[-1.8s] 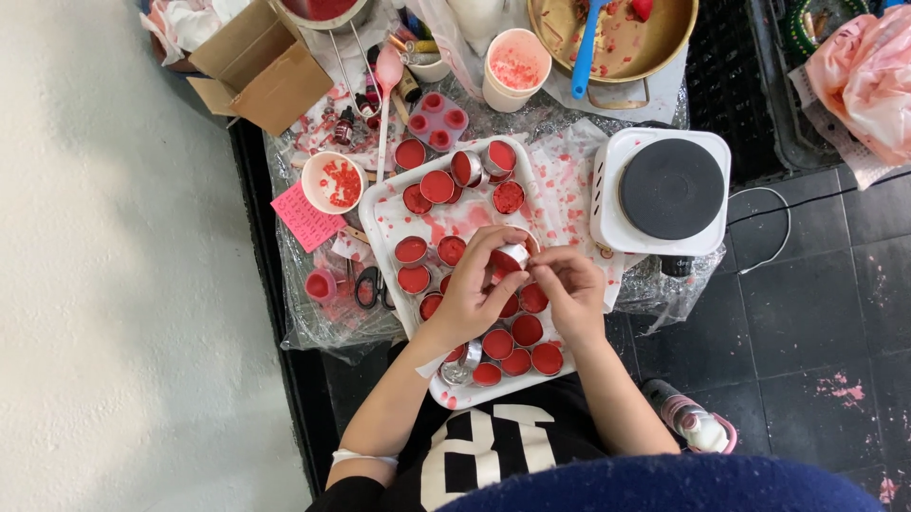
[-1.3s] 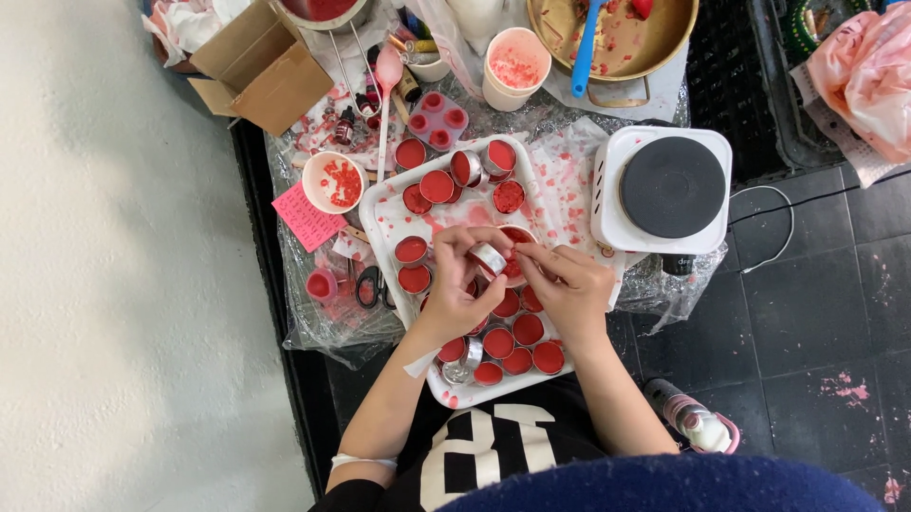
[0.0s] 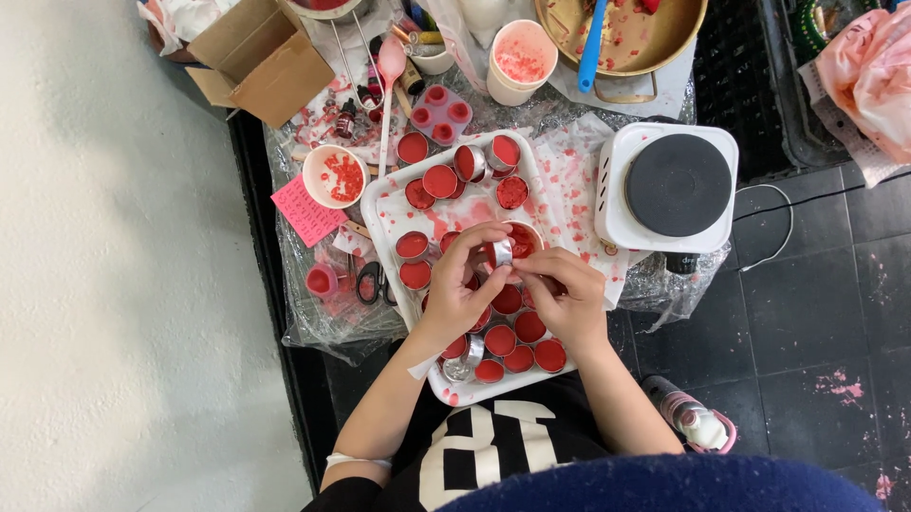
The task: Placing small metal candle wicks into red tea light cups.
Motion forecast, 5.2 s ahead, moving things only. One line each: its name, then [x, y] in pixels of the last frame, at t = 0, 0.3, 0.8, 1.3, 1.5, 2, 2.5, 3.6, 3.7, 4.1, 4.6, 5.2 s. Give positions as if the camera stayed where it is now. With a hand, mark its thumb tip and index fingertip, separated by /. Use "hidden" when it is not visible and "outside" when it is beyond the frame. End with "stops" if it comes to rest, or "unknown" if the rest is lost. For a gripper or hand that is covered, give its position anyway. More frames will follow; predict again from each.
red tea light in metal cup: [498, 255] [500, 255] [491, 253] [492, 254] [495, 257] [489, 269] [485, 270] [488, 276] [486, 276] [482, 274] [489, 274] [489, 269]
left hand: [504, 269]/[502, 234] [509, 268]/[502, 237] [499, 271]/[493, 232] [501, 272]/[498, 231] [498, 274]/[503, 235] [503, 277]/[493, 251] [502, 277]/[491, 258] [511, 287]/[499, 261] [510, 289]/[497, 265] [500, 286]/[488, 266] [507, 297]/[502, 259] [506, 288]/[498, 261]
right hand: [523, 271]/[519, 261] [524, 267]/[523, 259] [537, 259]/[525, 236] [522, 272]/[516, 257] [525, 268]/[521, 255] [521, 273]/[513, 259] [521, 281]/[511, 268] [524, 286]/[512, 276] [523, 287]/[510, 276] [521, 279]/[516, 269] [524, 279]/[518, 273] [524, 282]/[517, 278]

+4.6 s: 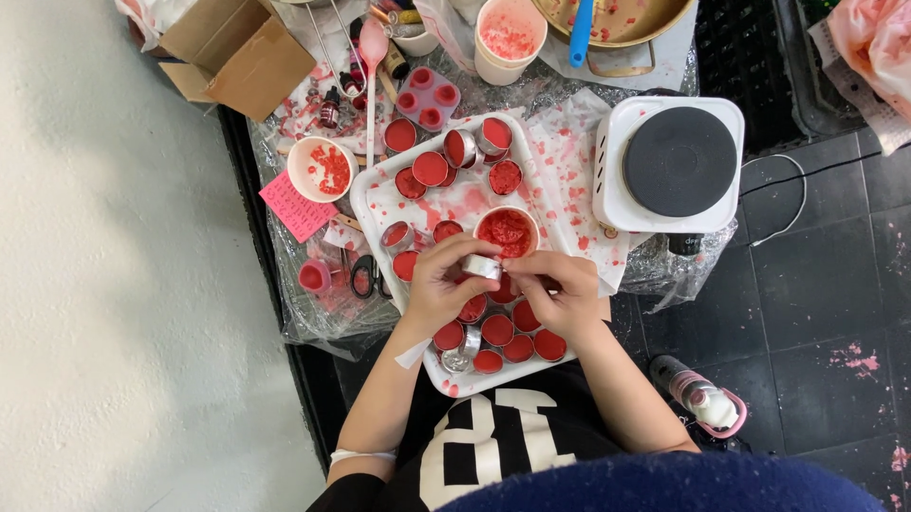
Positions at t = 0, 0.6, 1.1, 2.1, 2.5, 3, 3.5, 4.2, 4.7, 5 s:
red tea light in metal cup: [481, 266] [482, 260] [484, 252] [484, 248] [481, 245] [483, 249] [486, 260] stops
left hand: [500, 288]/[494, 250] [499, 279]/[491, 252] [489, 265]/[490, 238] [495, 269]/[483, 219] [489, 266]/[487, 220] [491, 265]/[489, 226] [495, 272]/[492, 241] [493, 272]/[490, 235] [492, 273]/[489, 251] [492, 273]/[489, 245]
right hand: [518, 270]/[511, 264] [519, 272]/[511, 269] [522, 262]/[518, 252] [518, 250]/[524, 236] [521, 252]/[516, 236] [508, 264]/[511, 256] [511, 268]/[506, 264] stops

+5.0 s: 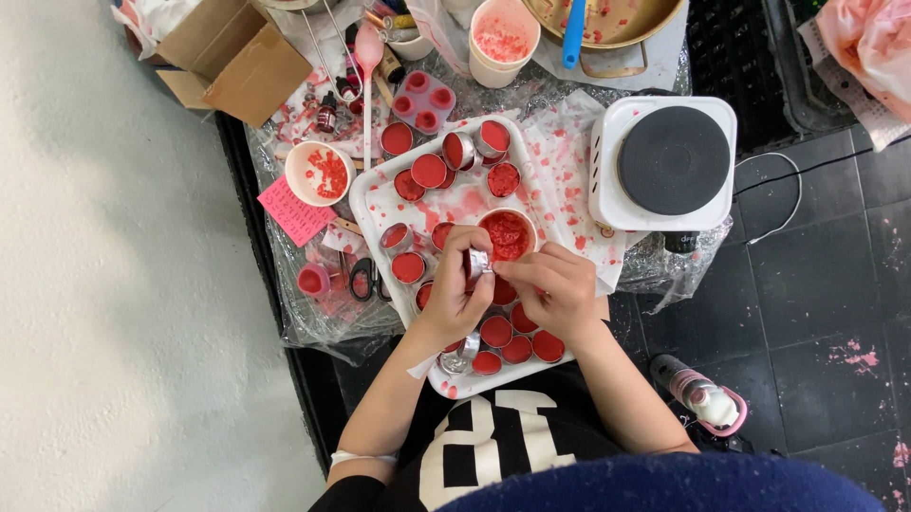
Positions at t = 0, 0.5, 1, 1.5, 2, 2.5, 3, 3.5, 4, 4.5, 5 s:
left hand: [489, 274]/[486, 246] [492, 274]/[484, 241] [498, 278]/[486, 237] [487, 272]/[489, 226] [489, 273]/[493, 236] [481, 266]/[470, 216] [448, 240]/[492, 234] [458, 246]/[488, 239] [466, 259]/[487, 242] [495, 264]/[492, 246] [495, 264]/[487, 251]
right hand: [511, 275]/[502, 265] [510, 270]/[507, 261] [511, 260]/[509, 251] [505, 272]/[502, 259] [505, 272]/[504, 261] [537, 246]/[521, 225] [520, 250]/[523, 239] [513, 266]/[512, 250] [516, 265]/[513, 255] stops

